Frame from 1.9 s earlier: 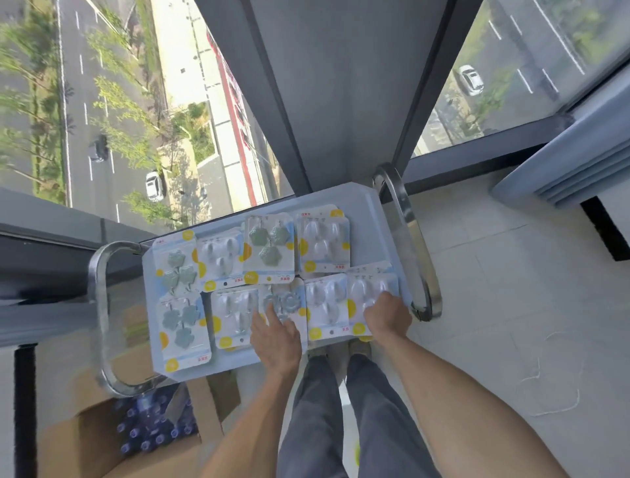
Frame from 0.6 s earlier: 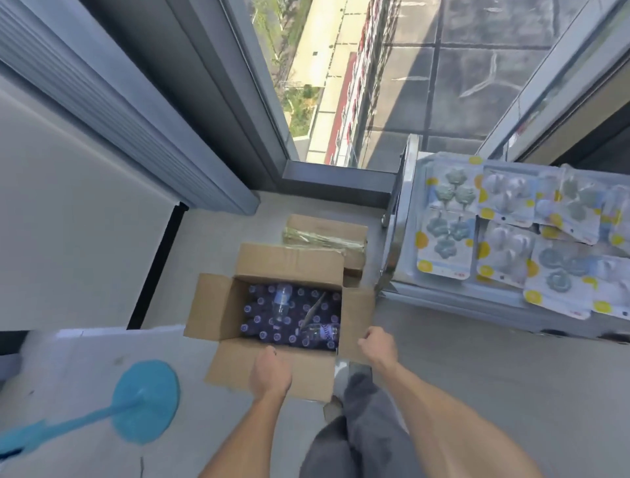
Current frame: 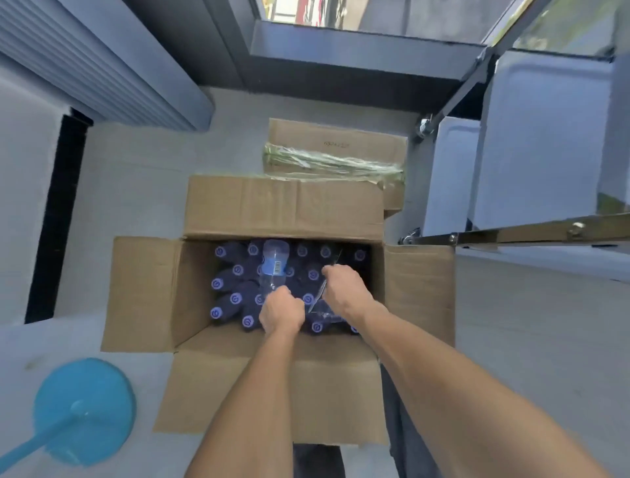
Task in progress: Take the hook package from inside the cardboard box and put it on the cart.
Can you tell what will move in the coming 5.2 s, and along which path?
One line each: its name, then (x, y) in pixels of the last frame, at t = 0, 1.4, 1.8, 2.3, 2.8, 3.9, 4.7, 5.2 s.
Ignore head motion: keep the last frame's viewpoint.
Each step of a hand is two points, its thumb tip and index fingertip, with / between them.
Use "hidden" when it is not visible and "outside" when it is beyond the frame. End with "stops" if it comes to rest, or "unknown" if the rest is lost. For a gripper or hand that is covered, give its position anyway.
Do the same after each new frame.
hook package with green hexagonal hooks: (323, 286) (328, 294) (335, 309) (378, 227) hidden outside outside outside
left hand: (290, 301)/(289, 296) (306, 301)/(313, 300) (304, 296)/(305, 305) (297, 195)/(256, 155) unknown
right hand: (332, 285)/(327, 281) (331, 287)/(337, 287) (348, 302)/(350, 300) (435, 211)/(421, 217) unknown

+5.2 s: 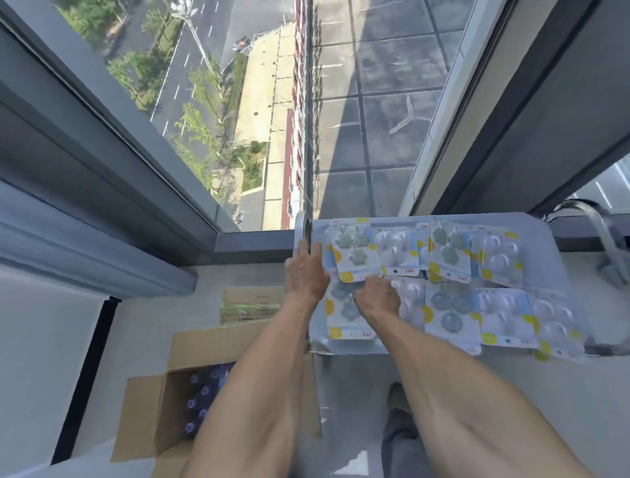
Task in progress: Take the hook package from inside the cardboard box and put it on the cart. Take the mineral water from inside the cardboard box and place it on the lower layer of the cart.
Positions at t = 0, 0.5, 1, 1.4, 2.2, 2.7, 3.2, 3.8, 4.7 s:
mineral water bottle with purple cap: (225, 385) (225, 385) (225, 385) (225, 385) (225, 385) (225, 376) (221, 384) (209, 401) (196, 385)
mineral water bottle with purple cap: (275, 408) (275, 408) (275, 408) (275, 408) (275, 408) (270, 410) (270, 412) (261, 405) (240, 387)
left hand: (316, 266)/(316, 247) (184, 408)/(186, 379) outside/(223, 451) outside (228, 413)/(228, 402) (228, 392)/(232, 383) (220, 392)/(228, 382) (213, 404)/(208, 402) (185, 383)/(206, 380)
right hand: (366, 291)/(367, 290) (285, 441)/(290, 434) outside outside (259, 411)/(262, 406) (267, 415)/(265, 401) (272, 413)/(267, 396) (244, 395)/(252, 404) (233, 384)/(223, 391)

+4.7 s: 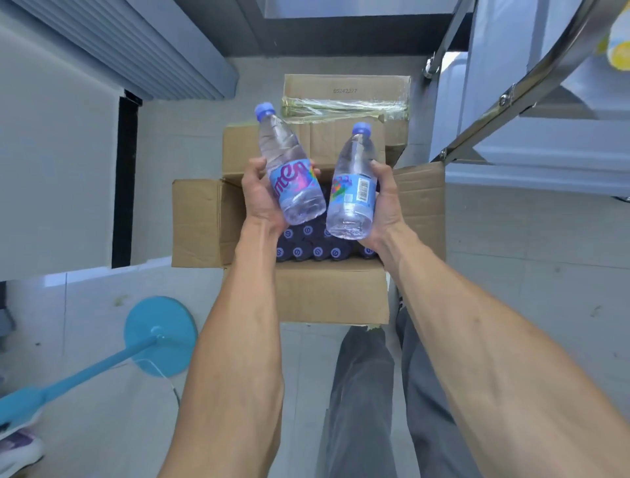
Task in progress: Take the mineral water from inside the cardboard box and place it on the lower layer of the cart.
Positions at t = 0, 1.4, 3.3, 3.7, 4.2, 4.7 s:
mineral water bottle with purple cap: (290, 168) (457, 253) (538, 86) (543, 74) (540, 68) (533, 51)
mineral water bottle with purple cap: (352, 184) (478, 256) (559, 86) (577, 69) (573, 64) (573, 29)
left hand: (279, 153)/(306, 162) (483, 239)/(461, 239) (555, 69)/(541, 77) (554, 100)/(540, 58) (553, 80)/(534, 60) (540, 65)/(530, 48)
right hand: (364, 164)/(340, 177) (502, 236)/(466, 249) (593, 74)/(600, 85) (559, 112)/(609, 72) (556, 107)/(598, 74) (554, 61)/(593, 40)

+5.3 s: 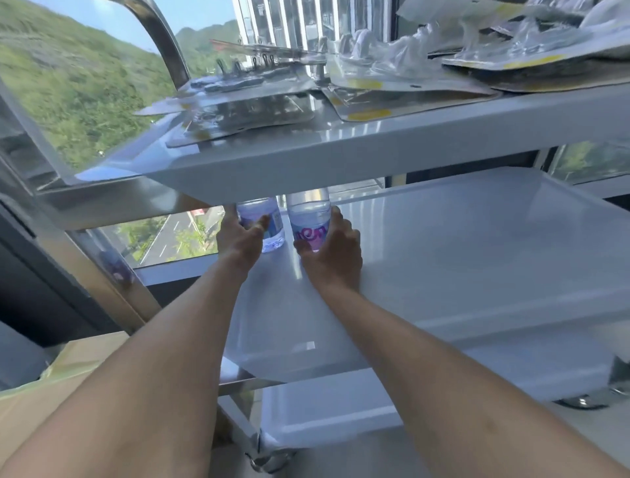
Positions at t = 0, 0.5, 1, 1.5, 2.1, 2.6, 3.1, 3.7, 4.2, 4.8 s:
mineral water bottle with purple cap: (260, 217) (257, 208) (256, 205) (260, 207) (260, 201) (261, 203) (262, 202) (261, 197) (263, 201) (262, 213)
mineral water bottle with purple cap: (310, 219) (296, 200) (296, 199) (299, 202) (303, 194) (302, 196) (299, 196) (299, 191) (299, 196) (299, 201)
left hand: (267, 216)/(250, 208) (267, 213)/(250, 205) (271, 234)/(254, 219) (280, 231)/(252, 219) (273, 236)/(253, 219) (278, 236)/(251, 222) (278, 233)/(255, 218) (268, 229)/(250, 219) (272, 228)/(250, 218) (257, 315)/(254, 297)
right hand: (298, 239)/(332, 208) (291, 231)/(318, 198) (292, 233)/(318, 200) (299, 234)/(323, 202) (307, 229)/(324, 205) (316, 229)/(325, 209) (309, 229)/(322, 206) (306, 226)/(320, 206) (312, 226)/(321, 206) (338, 306)/(332, 282)

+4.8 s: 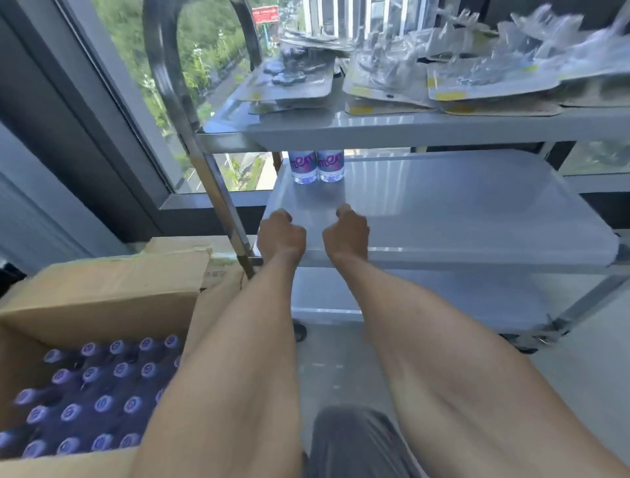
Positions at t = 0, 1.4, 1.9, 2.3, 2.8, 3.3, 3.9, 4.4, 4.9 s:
mineral water bottle with purple cap: hidden (179, 363) (159, 359) (139, 355) (109, 348) (117, 333) (140, 318) (137, 326) (59, 345)
mineral water bottle with purple cap: hidden hidden hidden hidden hidden hidden hidden (105, 389) (91, 352)
left hand: (290, 226)/(289, 217) (123, 393)/(121, 382) unknown
right hand: (340, 230)/(340, 216) (147, 375)/(158, 366) unknown

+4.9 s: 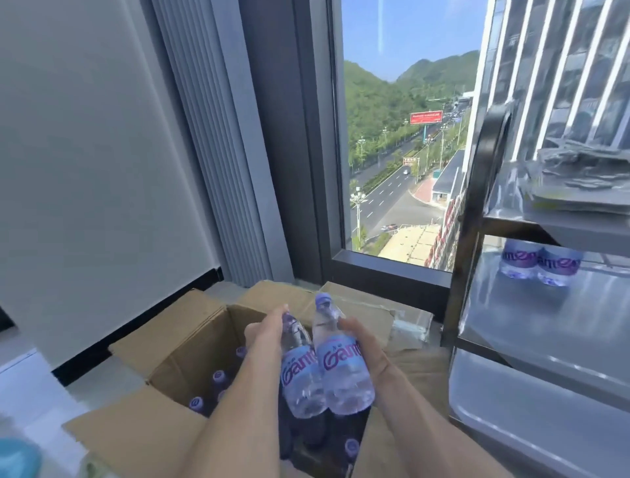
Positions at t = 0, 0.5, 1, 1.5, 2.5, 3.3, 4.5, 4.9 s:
mineral water bottle with purple cap: (340, 357) (357, 402) (374, 389) (426, 384) outside (597, 294) (569, 271) (567, 266)
mineral water bottle with purple cap: (300, 367) (314, 405) (310, 401) (374, 355) (540, 355) (530, 279) (527, 272) (516, 260)
left hand: (291, 305)/(281, 323) (321, 347)/(324, 378) (303, 366)/(316, 383) (393, 349)/(373, 343) (575, 335)/(526, 341) (562, 277)/(516, 258) (536, 293)/(512, 271) (524, 277)/(506, 257)
right hand: (328, 333)/(315, 347) (346, 370)/(332, 389) (368, 348)/(359, 371) (426, 343)/(403, 363) outside (598, 281)/(624, 272) (559, 294)/(583, 287) (563, 295)/(584, 287)

